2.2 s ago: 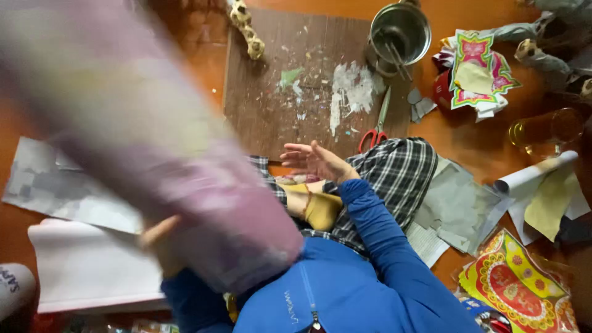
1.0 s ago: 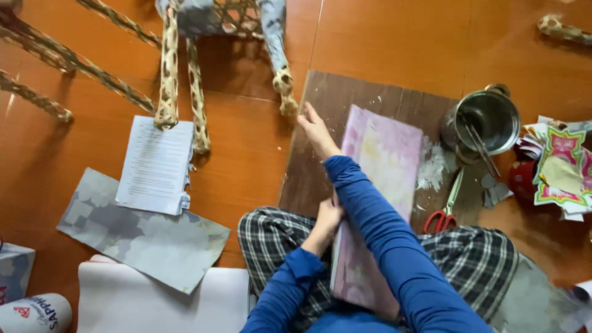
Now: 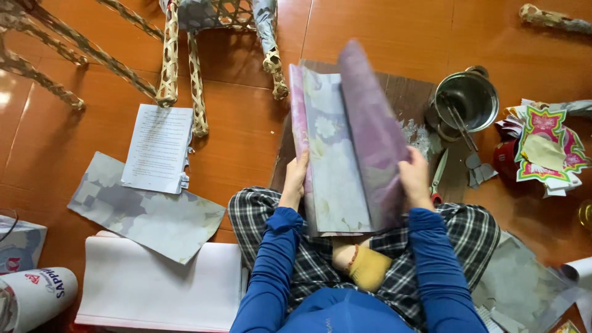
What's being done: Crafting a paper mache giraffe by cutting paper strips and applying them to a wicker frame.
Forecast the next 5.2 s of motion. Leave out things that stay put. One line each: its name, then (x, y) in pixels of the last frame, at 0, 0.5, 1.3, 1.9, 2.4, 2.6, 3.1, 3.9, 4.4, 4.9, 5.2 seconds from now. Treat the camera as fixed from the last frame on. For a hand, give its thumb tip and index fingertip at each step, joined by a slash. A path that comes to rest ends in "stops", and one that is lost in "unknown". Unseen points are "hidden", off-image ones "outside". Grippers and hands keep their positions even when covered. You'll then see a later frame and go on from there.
folded pink and grey floral paper stack: (340, 153) (354, 149) (357, 144) (357, 144) (357, 144) (357, 144) (357, 144) (359, 145) (349, 135) stops
red-handled scissors: (435, 188) (438, 178) (441, 175) (326, 86) (299, 69) (303, 69) (300, 69) (338, 194) (424, 172) (392, 182) (411, 171)
left hand: (305, 149)/(309, 157) (299, 159)/(286, 149) (271, 144)/(274, 141) (276, 137)/(279, 135) (280, 135)/(284, 134) (279, 137)/(282, 135) (280, 135)/(283, 134) (318, 164)/(315, 163) (292, 142)/(291, 135) (297, 157)/(291, 142) (365, 190)/(355, 170)
right hand: (402, 167)/(402, 145) (428, 190)/(437, 188) (439, 174)/(450, 169) (322, 100)/(343, 83) (295, 82)/(311, 66) (305, 73)/(313, 60) (309, 68)/(306, 70) (326, 202)/(337, 183) (422, 182)/(425, 173) (396, 190)/(398, 182) (398, 188)/(417, 173)

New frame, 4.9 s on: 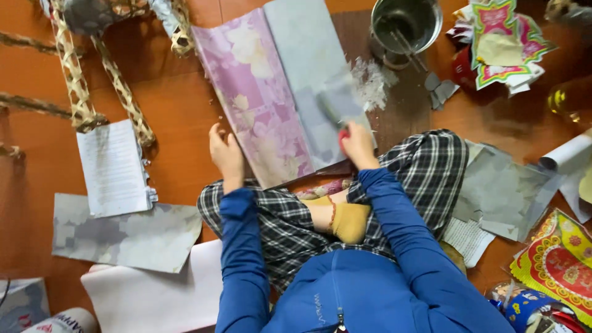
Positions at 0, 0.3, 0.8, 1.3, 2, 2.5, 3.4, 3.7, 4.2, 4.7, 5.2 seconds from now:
folded pink and grey floral paper stack: (282, 88) (283, 90) (286, 91) (284, 85) (281, 90) (278, 90) (265, 95) (265, 95) (263, 91) (262, 85) (254, 94)
red-handled scissors: (340, 128) (355, 110) (352, 113) (352, 112) (351, 112) (346, 108) (385, 95) stops
left hand: (232, 137)/(219, 123) (312, 146)/(295, 129) (295, 146)/(297, 128) (313, 153)/(301, 133) (238, 162)/(240, 140) (229, 147)/(226, 140) (176, 186)/(159, 178) (300, 143)/(305, 137) (324, 156)/(326, 152) (327, 157)/(329, 153) (320, 149)/(335, 162)
right hand: (345, 134)/(345, 125) (346, 132)/(360, 110) (346, 134)/(358, 110) (346, 137)/(351, 114) (344, 136)/(350, 115) (339, 135)/(344, 114) (359, 117)/(363, 111) (349, 128)/(366, 113) (356, 126)/(367, 114) (353, 125)/(363, 113) (344, 122)/(342, 115)

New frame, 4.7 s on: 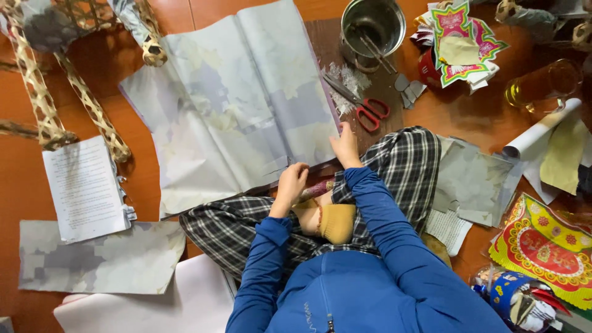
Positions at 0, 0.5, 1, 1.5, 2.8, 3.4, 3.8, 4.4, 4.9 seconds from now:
folded pink and grey floral paper stack: (236, 106) (229, 116) (232, 113) (241, 113) (234, 122) (235, 112) (243, 116) (243, 112) (238, 109)
red-handled scissors: (361, 105) (361, 105) (361, 105) (358, 113) (326, 195) (315, 180) (309, 168) (303, 159) (291, 135)
left hand: (306, 171)/(308, 167) (300, 165)/(315, 176) (288, 165)/(319, 171) (282, 163)/(284, 159) (283, 164)/(282, 161) (284, 169)/(280, 166) (284, 166)/(281, 164) (286, 174)/(286, 174) (283, 175)/(284, 175)
right hand: (329, 138)/(338, 126) (320, 136)/(317, 129) (333, 124)/(332, 112) (361, 111)/(367, 115) (323, 189)/(316, 201) (314, 175)/(309, 188) (308, 170)/(308, 182) (295, 156)/(301, 170) (285, 130)/(289, 146)

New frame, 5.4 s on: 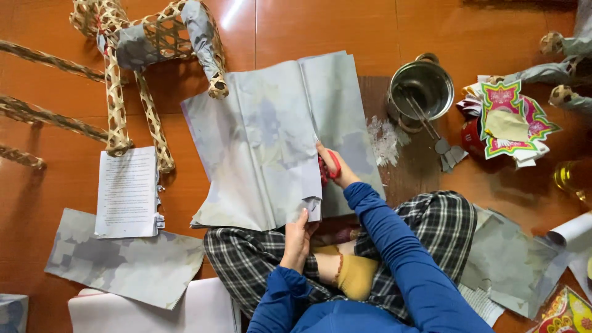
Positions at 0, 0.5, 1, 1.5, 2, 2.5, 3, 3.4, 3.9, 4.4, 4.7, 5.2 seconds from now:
folded pink and grey floral paper stack: (282, 143) (273, 146) (256, 133) (247, 122) (253, 117) (265, 131) (274, 174) (274, 174) (274, 174) (266, 154) (272, 161) (289, 151)
red-handled scissors: (322, 155) (319, 135) (311, 112) (310, 102) (306, 96) (322, 118) (397, 164) stops
long grey paper strip: hidden hidden hidden hidden hidden (340, 135) (340, 135) (339, 155) (343, 190) (407, 227) (470, 237) (484, 259)
left hand: (305, 207)/(307, 211) (301, 214)/(308, 212) (298, 212)/(306, 213) (297, 214)/(302, 211) (296, 216)/(303, 214) (302, 188)/(303, 189) (338, 208)/(320, 205) (331, 217)/(331, 208) (275, 260)/(274, 252) (209, 198)/(211, 202) (229, 201)/(222, 179) (297, 180)/(297, 179)
right hand: (319, 142)/(317, 159) (315, 118)/(305, 138) (303, 102)/(305, 121) (306, 89)/(306, 113) (298, 88)/(303, 106) (314, 119)/(324, 125) (401, 167)/(404, 163) (374, 172)/(373, 175) (366, 184)/(367, 167) (438, 221)/(437, 196) (502, 253)/(501, 232) (515, 278)/(518, 267)

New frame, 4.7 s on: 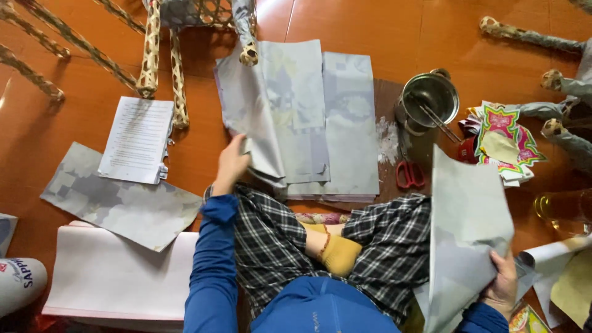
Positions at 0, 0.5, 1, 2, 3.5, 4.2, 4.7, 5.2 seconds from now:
folded pink and grey floral paper stack: (298, 122) (315, 119) (322, 121) (319, 129) (292, 163) (90, 316) (95, 294) (115, 278)
long grey paper strip: (465, 236) (474, 265) (477, 256) stops
left hand: (246, 157)/(244, 135) (313, 152)/(313, 151) (330, 192)/(337, 165) (281, 158)/(274, 153) (299, 173)/(296, 161) (129, 324)/(132, 316) (144, 285)/(113, 283) (211, 240)/(209, 244)
right hand: (493, 256)/(494, 237) (500, 288)/(504, 279) (450, 193)/(465, 184) (337, 155)/(338, 145) (347, 173)/(342, 171) (339, 166)/(335, 165) (343, 192)/(343, 185) (342, 198)/(343, 189)

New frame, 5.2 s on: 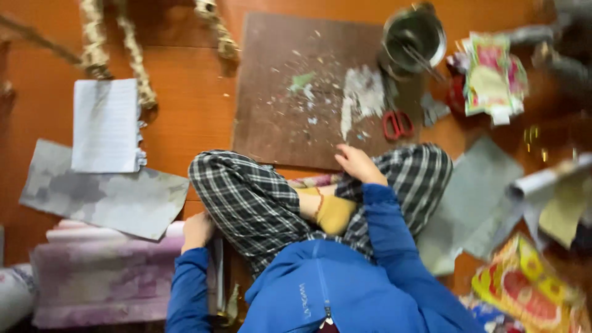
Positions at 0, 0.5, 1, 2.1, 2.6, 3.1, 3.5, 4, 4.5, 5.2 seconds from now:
red-handled scissors: (395, 116) (395, 116) (395, 116) (395, 116) (395, 116) (395, 116) (400, 122) (406, 130) (383, 116) (312, 152)
long grey paper strip: (467, 203) (467, 203) (467, 202) (473, 168) (471, 156) (496, 126) (349, 102) (318, 113) (296, 109) (301, 100)
left hand: (211, 217)/(211, 221) (210, 238)/(202, 240) (236, 162)/(236, 161) (303, 151)/(307, 148) (303, 152)/(305, 148) (326, 152)/(331, 146) (322, 145)/(313, 129) (295, 132)/(289, 139) (291, 137)/(288, 144) (297, 130)/(295, 136)
right hand: (337, 157)/(336, 148) (418, 136)/(421, 130) (438, 178)/(439, 181) (449, 136)/(452, 139) (425, 136)/(432, 138) (489, 148)/(489, 147) (296, 129)/(293, 120) (411, 123)/(410, 124) (376, 122)/(387, 114) (305, 147)/(305, 156)

